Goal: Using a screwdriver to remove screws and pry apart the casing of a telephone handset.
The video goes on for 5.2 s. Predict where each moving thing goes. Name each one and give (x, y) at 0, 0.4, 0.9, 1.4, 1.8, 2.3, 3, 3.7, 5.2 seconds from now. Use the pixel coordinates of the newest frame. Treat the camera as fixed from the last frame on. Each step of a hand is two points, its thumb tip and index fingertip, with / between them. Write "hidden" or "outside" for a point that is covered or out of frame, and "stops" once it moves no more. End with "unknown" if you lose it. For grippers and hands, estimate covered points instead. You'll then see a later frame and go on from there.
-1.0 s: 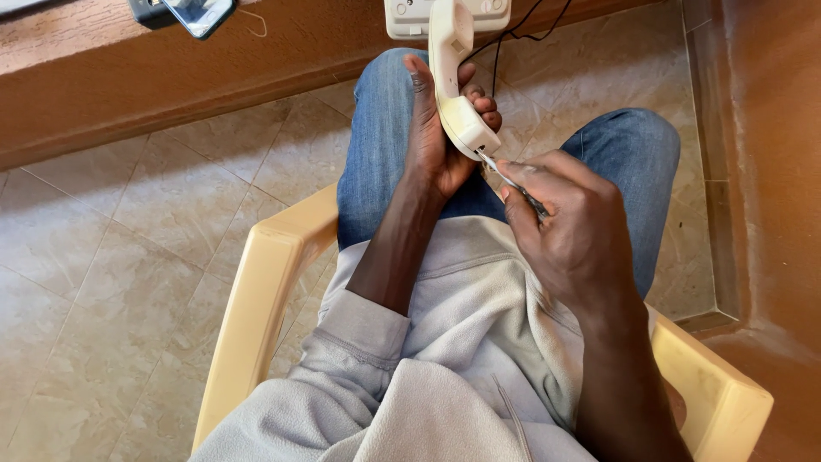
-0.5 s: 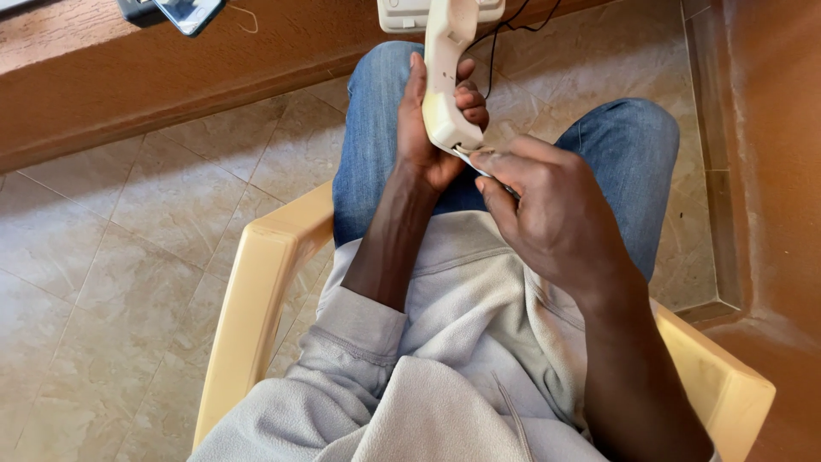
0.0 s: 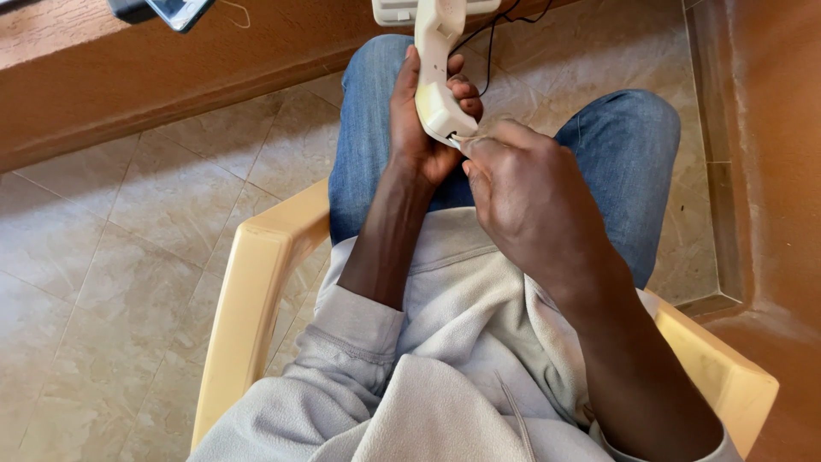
cream telephone handset: (434, 62) (447, 73) (441, 70) (437, 68) (455, 58) (448, 45) (444, 47) (443, 46) (484, 49)
small metal screwdriver: (463, 146) (472, 164) (472, 160) (471, 160) (509, 147) (500, 135) (486, 137) (473, 135) (580, 118)
left hand: (410, 48)/(459, 62) (432, 52)/(462, 69) (432, 52)/(458, 64) (432, 56)/(458, 66) (485, 77)/(478, 65) (489, 82)/(474, 63) (480, 82)/(479, 86) (476, 82)/(474, 86) (508, 90)/(513, 71)
right hand: (473, 164)/(475, 178) (470, 163)/(471, 171) (470, 166)/(461, 160) (477, 164)/(495, 190) (507, 149)/(502, 155) (502, 137)/(494, 139) (490, 141)/(500, 164) (482, 148)/(490, 169) (513, 121)/(561, 134)

